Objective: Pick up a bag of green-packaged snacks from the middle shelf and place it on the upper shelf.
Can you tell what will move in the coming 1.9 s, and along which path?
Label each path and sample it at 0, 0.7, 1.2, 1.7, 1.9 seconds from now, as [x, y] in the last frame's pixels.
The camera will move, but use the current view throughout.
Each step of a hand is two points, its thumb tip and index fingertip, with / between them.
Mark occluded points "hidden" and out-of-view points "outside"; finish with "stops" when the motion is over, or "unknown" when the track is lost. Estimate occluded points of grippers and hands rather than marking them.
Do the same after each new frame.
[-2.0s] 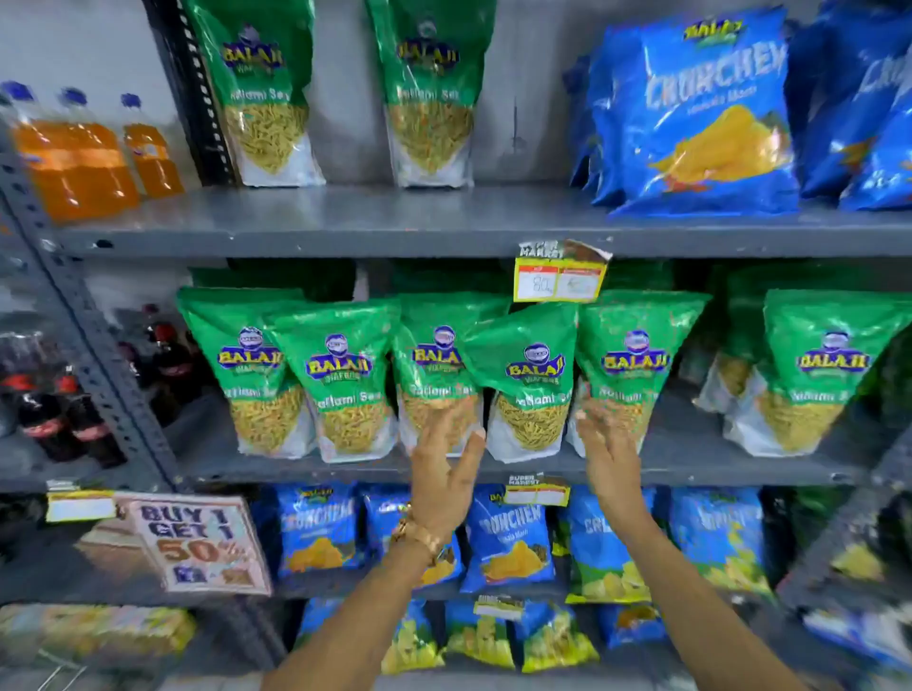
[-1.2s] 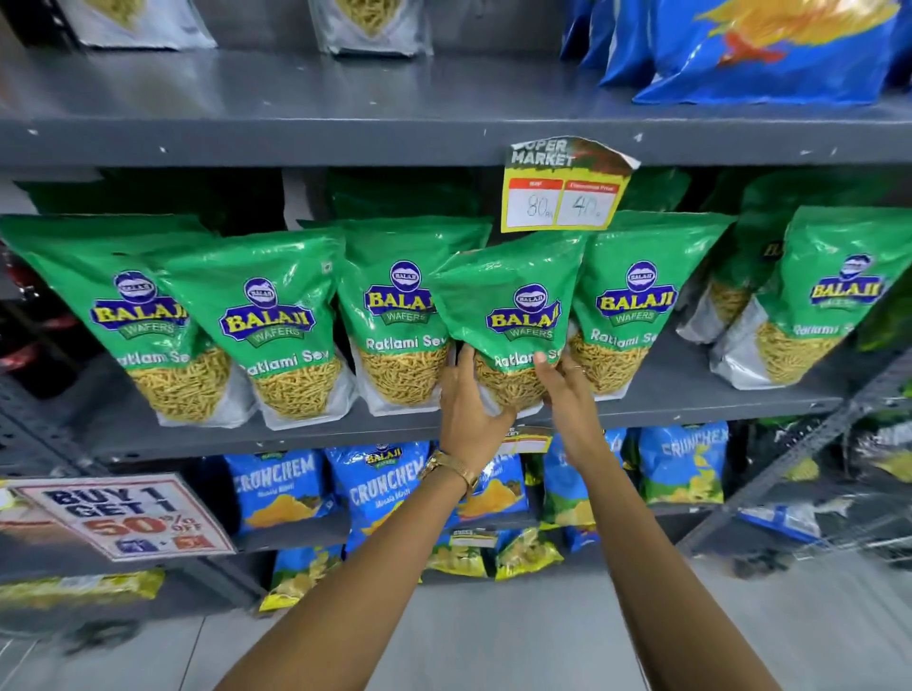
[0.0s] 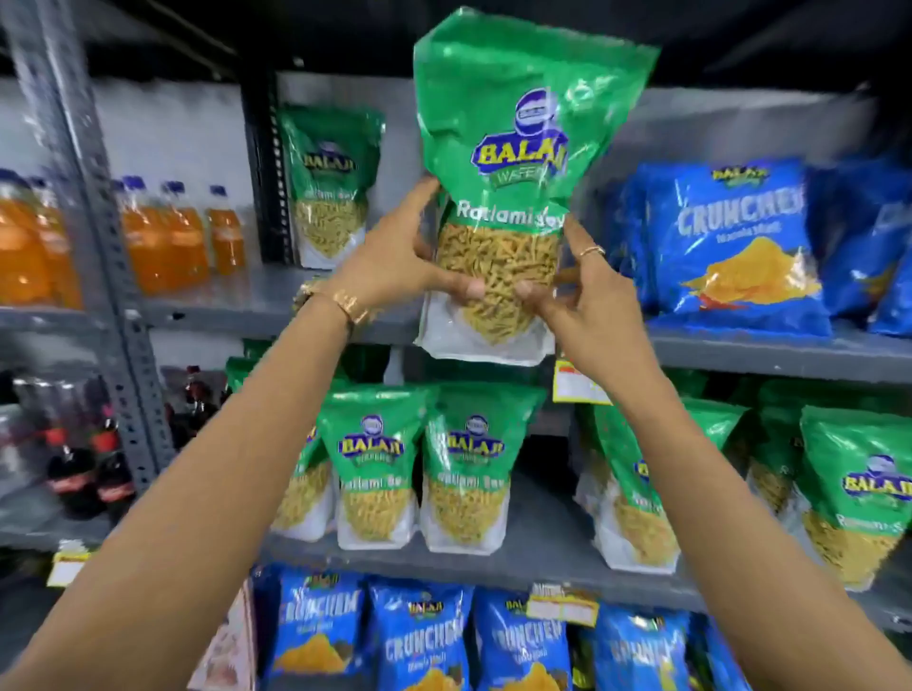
green Balaji Ratlami Sev bag: [510, 192] [492, 169] [485, 192] stops
left hand: [492, 288]/[438, 178] [481, 229]/[437, 105] [467, 254]/[447, 203] [467, 276]/[442, 206] [471, 281]/[441, 215]
right hand: [515, 282]/[563, 215] [508, 220]/[550, 157] [488, 277]/[505, 230] stops

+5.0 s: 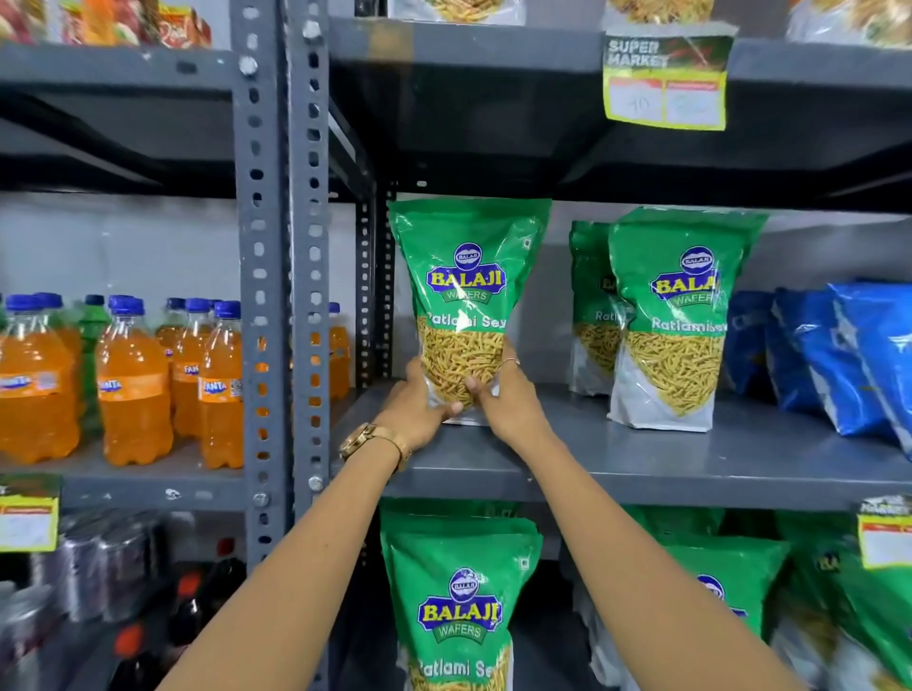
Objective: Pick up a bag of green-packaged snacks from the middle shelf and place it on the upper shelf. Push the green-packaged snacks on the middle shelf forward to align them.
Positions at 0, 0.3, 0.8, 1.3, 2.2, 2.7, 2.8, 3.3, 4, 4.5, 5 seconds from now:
green Balaji Ratlami Sev bag: [465, 306] [464, 306] [461, 384] [461, 384] [461, 384] [461, 384] [461, 384] [461, 384] [461, 384] hidden hidden
green Balaji Ratlami Sev bag: [460, 610] [460, 610] [460, 610] [460, 610] [447, 625] [437, 633] stops
green Balaji Ratlami Sev bag: [724, 587] [724, 587] [724, 587] [724, 587] [724, 587] [724, 587] [724, 587] [713, 609] [697, 629] [674, 632] [674, 632]
left hand: [463, 403]/[429, 359] [456, 403]/[418, 349] [426, 454]/[417, 419] [373, 612]/[392, 594] [384, 624]/[430, 617] outside outside/[566, 690] [610, 630]/[649, 620] [613, 631]/[654, 623] outside outside/[817, 672]
right hand: [466, 376]/[495, 339] [473, 382]/[508, 332] [563, 437]/[547, 416] [544, 620]/[536, 607] [503, 617]/[463, 618] outside outside [715, 650]/[680, 639] [705, 636]/[683, 631] outside outside

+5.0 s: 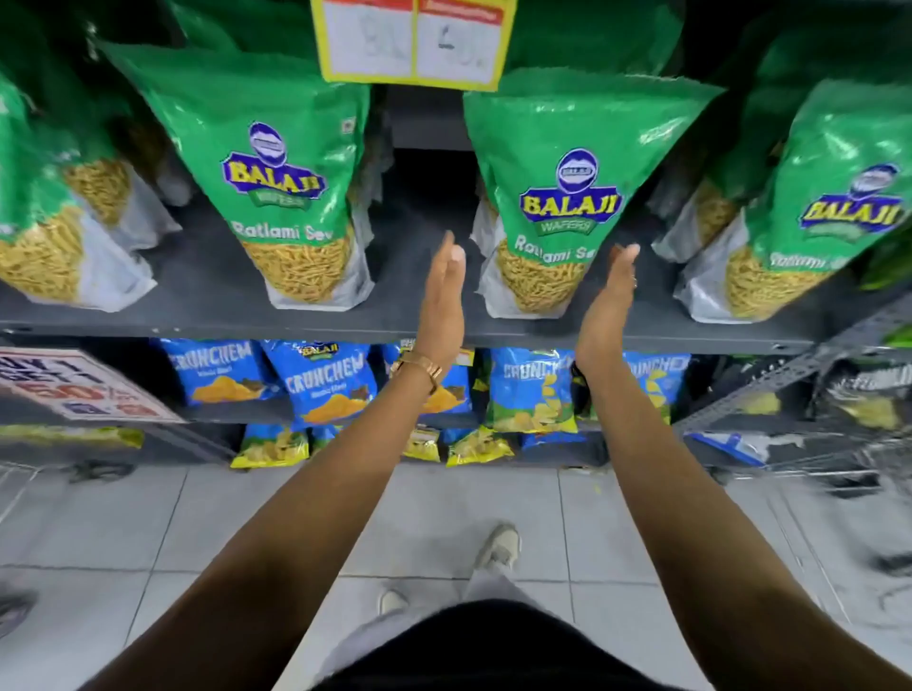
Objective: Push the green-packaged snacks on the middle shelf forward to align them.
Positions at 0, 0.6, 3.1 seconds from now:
green Balaji Ratlami Sev bag: [564, 202] [534, 209] [567, 206]
left hand: [459, 261]/[449, 240] [465, 215]/[494, 216] [758, 209]/[746, 205]
right hand: [626, 256]/[620, 254] [575, 226]/[543, 225] [888, 220]/[824, 219]

